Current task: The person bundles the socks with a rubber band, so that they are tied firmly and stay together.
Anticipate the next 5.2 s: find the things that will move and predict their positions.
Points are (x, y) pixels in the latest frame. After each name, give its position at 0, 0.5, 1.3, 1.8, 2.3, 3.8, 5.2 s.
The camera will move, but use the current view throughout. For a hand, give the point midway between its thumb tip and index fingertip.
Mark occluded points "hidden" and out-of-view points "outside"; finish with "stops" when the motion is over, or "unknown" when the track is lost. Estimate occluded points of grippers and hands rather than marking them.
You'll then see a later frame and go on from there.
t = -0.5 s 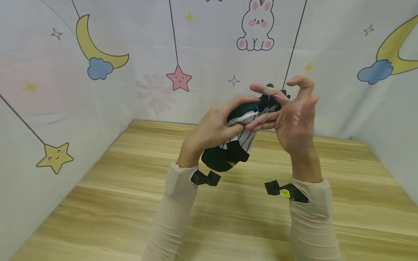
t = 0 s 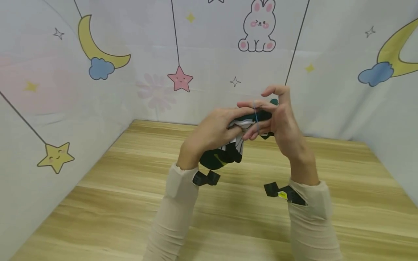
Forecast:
green and white striped sock bundle: (234, 136) (231, 132) (224, 125) (226, 124) (230, 129) (244, 131) (236, 138)
blue rubber band: (256, 116) (254, 111) (233, 100) (237, 98) (243, 107) (260, 117) (253, 135)
left hand: (245, 119) (238, 113) (226, 99) (230, 99) (235, 108) (233, 132) (217, 130)
right hand: (270, 100) (264, 101) (244, 117) (247, 120) (249, 121) (262, 114) (254, 131)

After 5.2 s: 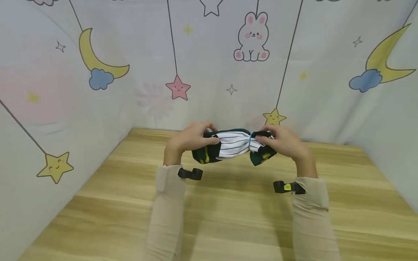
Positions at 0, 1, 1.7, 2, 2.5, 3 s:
green and white striped sock bundle: (234, 144) (231, 164) stops
blue rubber band: (250, 141) (245, 163) stops
left hand: (215, 137) (215, 155) (215, 157) (214, 159) (212, 157) (211, 151)
right hand: (251, 137) (250, 156) (248, 159) (249, 160) (249, 157) (250, 149)

